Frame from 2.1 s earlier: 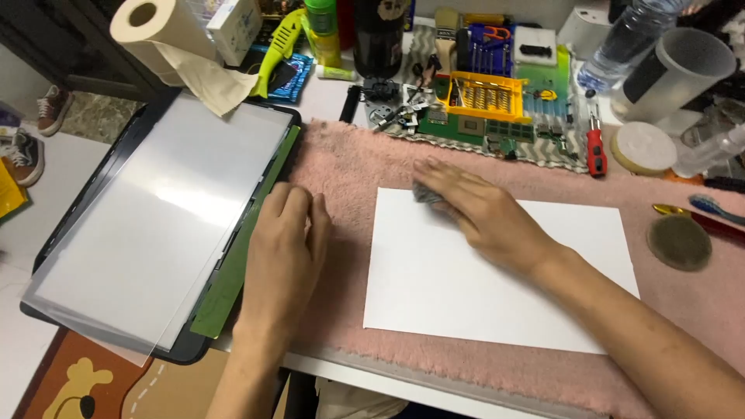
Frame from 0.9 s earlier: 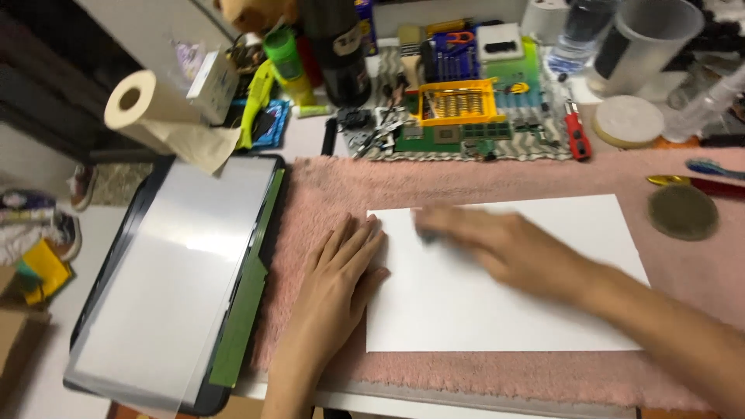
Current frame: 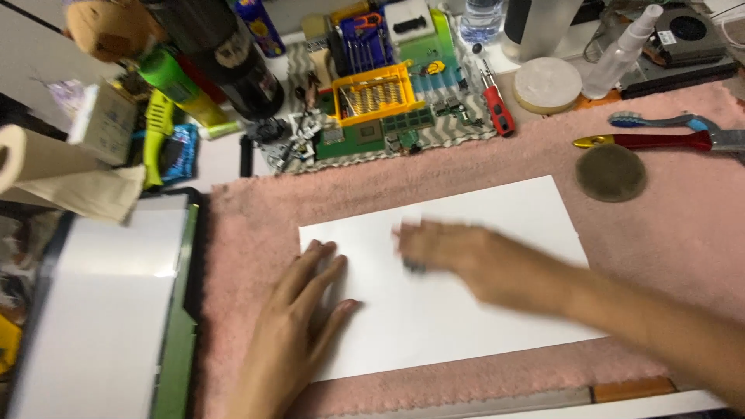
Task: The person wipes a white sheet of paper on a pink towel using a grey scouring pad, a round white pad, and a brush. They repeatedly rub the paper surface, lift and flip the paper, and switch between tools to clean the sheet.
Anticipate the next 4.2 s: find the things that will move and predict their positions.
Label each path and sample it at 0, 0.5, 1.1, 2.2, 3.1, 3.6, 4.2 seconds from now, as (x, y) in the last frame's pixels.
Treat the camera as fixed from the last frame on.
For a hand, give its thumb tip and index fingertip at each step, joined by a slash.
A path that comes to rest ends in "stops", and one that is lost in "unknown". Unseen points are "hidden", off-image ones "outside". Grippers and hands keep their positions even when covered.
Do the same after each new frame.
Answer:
white sheet: (442, 276) (446, 274) (437, 283) (428, 286) (448, 287) (433, 308) (451, 296)
grey scouring pad: (416, 263) (464, 213) (516, 203) (494, 281) (382, 241) (498, 225) (475, 256)
left hand: (351, 304)/(342, 257) (403, 308)/(399, 261) (410, 309)/(403, 264) (303, 297)/(292, 272) (326, 327)/(300, 287) (295, 300)/(294, 285) (317, 309)/(296, 269)
right hand: (451, 256)/(397, 260) (497, 221)/(445, 205) (540, 213)/(497, 192) (487, 250)/(474, 241) (377, 232)/(375, 219) (473, 196)/(487, 186) (455, 235)/(472, 235)

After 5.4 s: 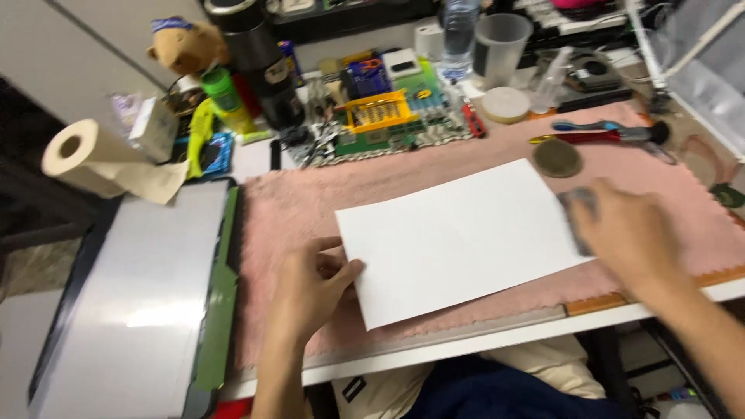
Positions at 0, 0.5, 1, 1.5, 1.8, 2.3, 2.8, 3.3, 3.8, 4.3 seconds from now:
white sheet: (456, 237) (457, 233) (454, 235) (417, 218) (444, 205) (465, 206) (441, 207) (437, 199) (418, 222) (412, 212)
grey scouring pad: (579, 221) (363, 301) (520, 243) (620, 193) (619, 196) (617, 201) stops
left hand: (358, 263)/(345, 243) (351, 264)/(348, 252) (352, 256)/(349, 251) (303, 250)/(303, 248) (310, 246)/(309, 242) (321, 246)/(321, 239) (321, 245)/(321, 239) (326, 243)/(325, 238) (323, 251)/(323, 249) (318, 247)/(320, 244)
right hand: (568, 200)/(583, 199) (353, 278)/(361, 267) (529, 238)/(525, 219) (588, 186)/(605, 162) (576, 171)/(571, 142) (604, 164)/(610, 130) (555, 185)/(559, 154) (457, 270)/(444, 252) (522, 123)/(512, 122) (507, 8)/(511, 10)

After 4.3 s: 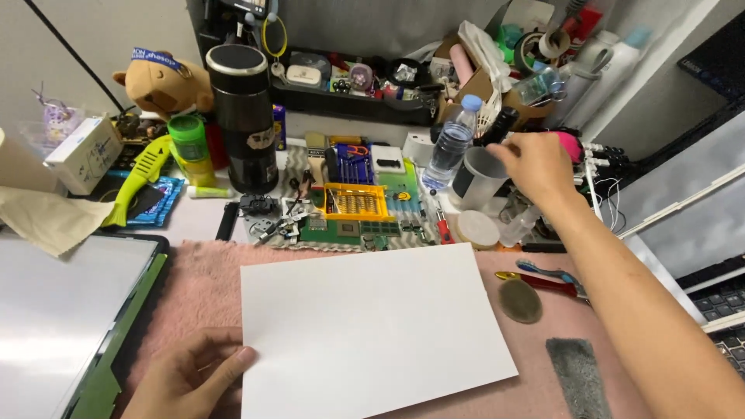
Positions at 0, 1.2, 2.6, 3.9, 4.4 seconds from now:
white sheet: (370, 329) (392, 346) (377, 320) (374, 351) (378, 360)
left hand: (250, 354)/(253, 347) (267, 360)/(265, 352) (214, 348)/(215, 340) (229, 366)/(232, 357) (272, 366)/(262, 348)
right hand: (494, 150)/(497, 151) outside outside/(531, 272) (565, 312)/(559, 279) (487, 253)/(487, 232)

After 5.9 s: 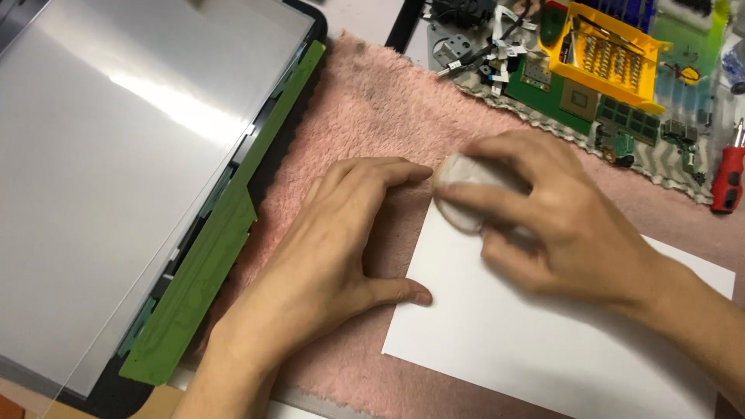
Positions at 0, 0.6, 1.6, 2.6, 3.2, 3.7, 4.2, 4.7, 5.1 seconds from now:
white sheet: (565, 320) (578, 309) (589, 343) (601, 315) (606, 326) (613, 329) (604, 325) (580, 323) (563, 312)
round white pad: (475, 196) (455, 257) (453, 256) (429, 345) (481, 238) (518, 224) (547, 284) (561, 363) (596, 316)
left hand: (436, 310)/(421, 181) (439, 310)/(435, 179) (478, 181)/(439, 107) (465, 192)/(464, 176) (464, 190)/(471, 180) (466, 192)/(474, 180) (472, 258)/(483, 191) (428, 243)/(496, 223) (502, 344)/(529, 245)
right hand: (482, 239)/(438, 200) (471, 282)/(436, 245) (473, 184)/(452, 107) (421, 402)/(414, 362) (471, 291)/(455, 253) (503, 270)/(489, 239) (534, 320)/(522, 291) (549, 382)/(541, 347) (571, 342)/(567, 302)

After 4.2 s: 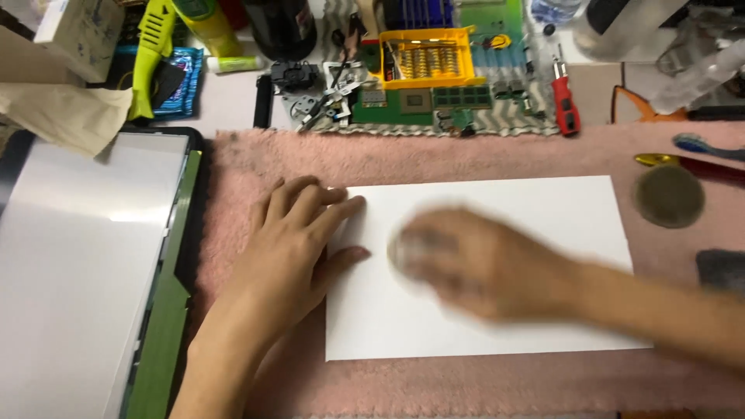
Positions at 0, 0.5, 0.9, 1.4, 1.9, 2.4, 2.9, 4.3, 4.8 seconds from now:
white sheet: (482, 265) (477, 271) (472, 266) (465, 265) (466, 269) (473, 270) (473, 271) (527, 291) (543, 290)
round white pad: (420, 253) (457, 309) (473, 259) (508, 279) (555, 303) (590, 291) (576, 191) outside outside
left hand: (365, 255)/(356, 201) (338, 257)/(388, 218) (430, 313)/(419, 225) (433, 328)/(424, 225) (427, 330)/(422, 230) (418, 323)/(417, 228) (421, 313)/(403, 249) (338, 255)/(344, 216) (339, 255)/(348, 222)
right hand: (424, 284)/(401, 266) (462, 329)/(437, 303) (474, 289)/(450, 259) (508, 306)/(487, 280) (556, 324)/(532, 294) (584, 308)/(564, 272) (563, 201)/(562, 180) (742, 281)/(706, 217) outside/(744, 203)

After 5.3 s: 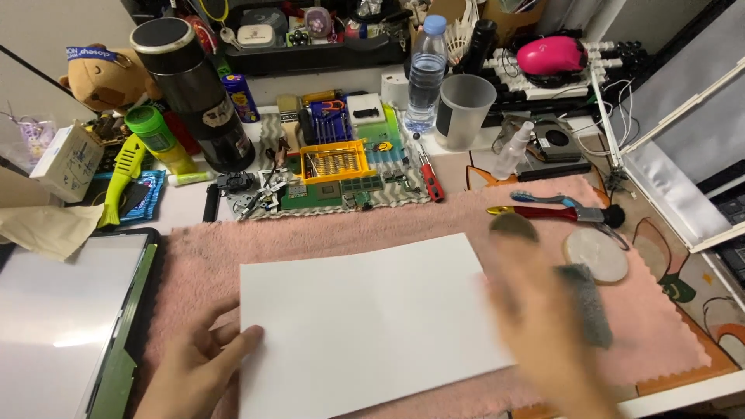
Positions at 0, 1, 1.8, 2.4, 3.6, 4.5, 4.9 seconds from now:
white sheet: (372, 325) (370, 334) (349, 319) (360, 324) hidden (360, 339) (355, 338)
grey scouring pad: (585, 305) (585, 305) (585, 305) (585, 305) (560, 293) (458, 232) (490, 295)
left hand: (253, 329)/(258, 299) (261, 335)/(266, 354) (230, 330)/(226, 360) (218, 329)/(226, 332) unknown
right hand: (475, 283)/(480, 241) (386, 287)/(402, 242) (450, 296)/(470, 235) (513, 306)/(506, 285) (532, 281)/(552, 243) (469, 219)/(470, 216) (492, 286)/(503, 281)

